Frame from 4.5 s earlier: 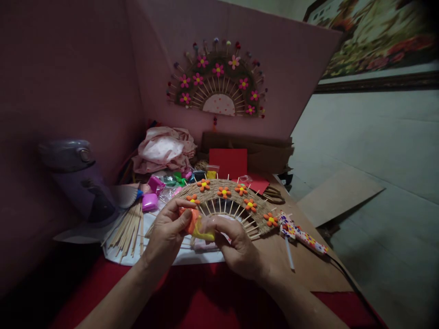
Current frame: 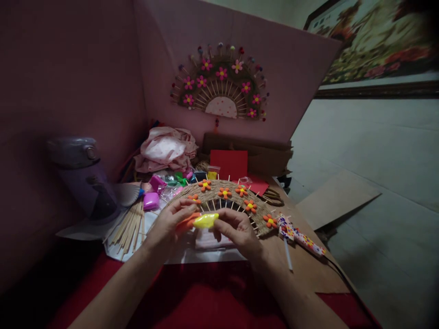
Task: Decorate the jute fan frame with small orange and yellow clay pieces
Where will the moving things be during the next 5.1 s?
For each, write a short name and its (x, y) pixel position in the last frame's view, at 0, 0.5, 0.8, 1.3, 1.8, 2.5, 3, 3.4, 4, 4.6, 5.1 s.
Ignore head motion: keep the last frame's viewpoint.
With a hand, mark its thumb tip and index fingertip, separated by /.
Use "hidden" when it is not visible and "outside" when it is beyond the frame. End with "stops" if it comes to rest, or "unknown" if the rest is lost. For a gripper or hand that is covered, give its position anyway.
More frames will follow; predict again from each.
plastic bag of orange clay: (189, 221) (196, 212) (194, 212) (192, 215) (193, 222) (193, 224) (191, 216) (187, 218) (194, 220) (189, 221) (189, 217)
lump of yellow clay: (206, 220) (211, 211) (210, 211) (208, 213) (207, 214) (207, 218) (207, 215) (204, 218) (214, 220) (208, 222) (221, 222)
left hand: (197, 206)/(196, 204) (204, 215)/(205, 205) (204, 212)/(204, 205) (202, 213)/(203, 208) (202, 212)/(200, 213) (202, 214)/(201, 219) (205, 215)/(199, 208) (201, 216)/(197, 214) (210, 221)/(204, 215) (203, 226)/(197, 219) (204, 219)/(196, 214)
right hand: (215, 222)/(209, 222) (220, 211)/(215, 217) (218, 214)/(221, 211) (219, 220)/(212, 210) (216, 222)/(211, 216) (213, 227)/(208, 218) (213, 226)/(209, 217) (210, 230)/(205, 214) (214, 226)/(216, 222) (210, 231)/(204, 218) (220, 228)/(220, 224)

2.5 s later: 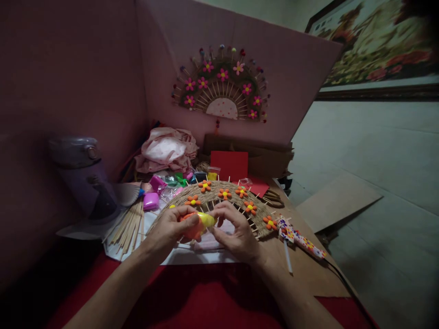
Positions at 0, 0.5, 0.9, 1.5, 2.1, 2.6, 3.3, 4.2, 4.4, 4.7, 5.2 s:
plastic bag of orange clay: (192, 225) (190, 217) (187, 218) (192, 220) (188, 221) (187, 217) (188, 216) (187, 218) (186, 217) (186, 216) (191, 227)
lump of yellow clay: (206, 219) (206, 217) (204, 219) (213, 221) (207, 224) (220, 224) (218, 212) (216, 222) (218, 222) (223, 218) (227, 218)
left hand: (201, 215)/(200, 220) (204, 217)/(198, 209) (200, 218)/(196, 215) (209, 222)/(203, 216) (202, 227)/(196, 220) (203, 220)/(195, 215) (202, 217)/(193, 212) (202, 219)/(196, 216) (201, 217)/(193, 213) (200, 217)/(192, 213) (196, 219)/(196, 213)
right hand: (212, 228)/(207, 219) (212, 227)/(209, 219) (209, 232)/(204, 216) (213, 228)/(215, 223) (209, 232)/(203, 220) (219, 229)/(219, 225) (220, 216)/(216, 203) (211, 227)/(205, 216) (213, 227)/(208, 219) (220, 224)/(214, 215) (214, 216)/(217, 219)

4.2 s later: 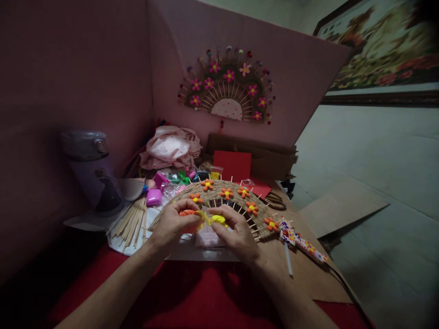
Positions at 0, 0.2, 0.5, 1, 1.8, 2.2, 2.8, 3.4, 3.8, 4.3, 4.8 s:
plastic bag of orange clay: (189, 215) (188, 214) (188, 213) (193, 223) (188, 213) (175, 177) (167, 177) stops
lump of yellow clay: (217, 219) (220, 219) (225, 216) (229, 215) (231, 217) (243, 219) hidden hidden hidden hidden hidden
small zip bag of yellow clay: (215, 174) (215, 174) (215, 174) (215, 174) (215, 174) (215, 174) (217, 167) (216, 223) (187, 265) (175, 272) (184, 263)
left hand: (204, 216)/(198, 212) (203, 213)/(195, 210) (202, 213)/(194, 210) (198, 215)/(199, 209) (196, 206)/(192, 201) (185, 167)/(179, 166) (217, 164)/(216, 164) (220, 202)/(223, 204) (200, 230)/(207, 232) (196, 238)/(199, 239) (203, 234)/(205, 234)
right hand: (213, 224)/(207, 213) (215, 224)/(210, 216) (222, 222)/(216, 212) (217, 213)/(219, 217) (231, 205)/(232, 206) (243, 196)/(236, 211) (237, 200)/(229, 219) (237, 202)/(234, 212) (206, 244)/(212, 253) (196, 254)/(200, 265) (204, 245)/(205, 257)

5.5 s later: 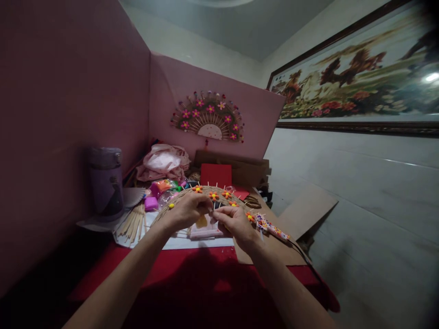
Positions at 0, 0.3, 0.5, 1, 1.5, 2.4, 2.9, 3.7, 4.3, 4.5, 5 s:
lump of yellow clay: hidden (229, 218) (226, 219) (226, 219) (223, 222) (227, 222) (229, 222) (232, 220) (227, 229) (227, 233) (224, 234)
small zip bag of yellow clay: (202, 219) (203, 219) (202, 220) (211, 208) (211, 205) (211, 212) (213, 211) (216, 231) (220, 248) (218, 248) (215, 249)
left hand: (207, 210)/(212, 212) (208, 209)/(212, 210) (207, 209)/(210, 210) (216, 205)/(207, 211) (214, 212)/(210, 223) (216, 224)/(217, 231) (211, 218)/(209, 229) (215, 228)/(214, 242) (218, 234)/(216, 251) (216, 234)/(214, 250) (217, 231)/(214, 247)
right hand: (213, 213)/(214, 221) (214, 218)/(212, 220) (214, 220)/(210, 220) (217, 214)/(214, 218) (217, 215)/(216, 219) (220, 224)/(216, 229) (223, 213)/(220, 218) (229, 223)/(227, 211) (228, 234)/(227, 227) (227, 239)/(226, 233) (227, 239)/(225, 236)

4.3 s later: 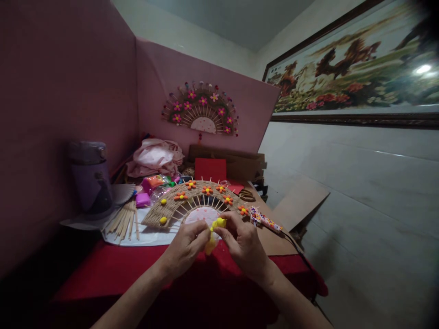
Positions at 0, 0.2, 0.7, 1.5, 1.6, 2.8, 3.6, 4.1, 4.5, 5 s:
lump of yellow clay: (219, 223) (219, 227) (215, 228) (215, 191) (213, 185) (201, 194) (199, 199) (200, 198) (201, 199) (199, 195)
small zip bag of yellow clay: (210, 242) (208, 243) (206, 244) (198, 194) (197, 188) (191, 204) (190, 203) (190, 199) (196, 197) (199, 196)
left hand: (209, 228)/(207, 245) (208, 228)/(206, 244) (208, 225)/(205, 241) (203, 197)/(202, 187) (203, 192)/(202, 181) (197, 196)/(197, 202) (196, 192)/(194, 203) (193, 188)/(195, 197) (201, 200)/(202, 194) (195, 196)/(197, 197)
right hand: (219, 228)/(218, 221) (218, 233)/(218, 227) (219, 233)/(216, 230) (214, 194)/(218, 191) (213, 188)/(217, 187) (204, 196)/(203, 194) (203, 201)/(199, 197) (198, 200)/(199, 202) (200, 198)/(202, 205) (204, 198)/(202, 201)

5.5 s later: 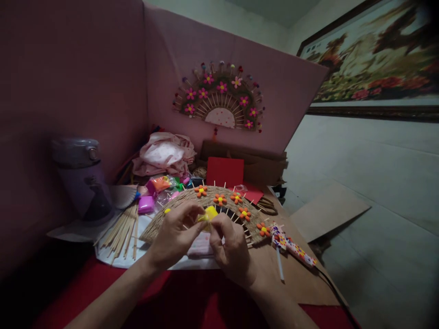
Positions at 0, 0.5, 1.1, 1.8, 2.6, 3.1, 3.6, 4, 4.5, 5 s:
lump of yellow clay: (211, 213) (207, 218) (216, 213) (211, 210) (200, 218) (203, 214) (203, 216) (210, 230) (207, 228) (206, 229)
small zip bag of yellow clay: (209, 215) (206, 220) (208, 214) (204, 210) (195, 218) (198, 215) (197, 216) (206, 232) (203, 230) (201, 230)
left hand: (206, 221)/(204, 213) (200, 222)/(200, 224) (209, 230)/(212, 219) (205, 216)/(211, 219) (198, 210)/(204, 225) (210, 222)/(209, 220) (207, 215)/(209, 214) (210, 222)/(216, 220) (207, 214)/(206, 215) (209, 221)/(212, 220)
right hand: (214, 229)/(209, 231) (207, 242)/(202, 244) (229, 207)/(229, 214) (221, 216)/(219, 209) (205, 239)/(200, 221) (207, 233)/(200, 225) (213, 220)/(215, 225) (218, 214)/(225, 210) (212, 215)/(214, 221) (210, 217)/(213, 223)

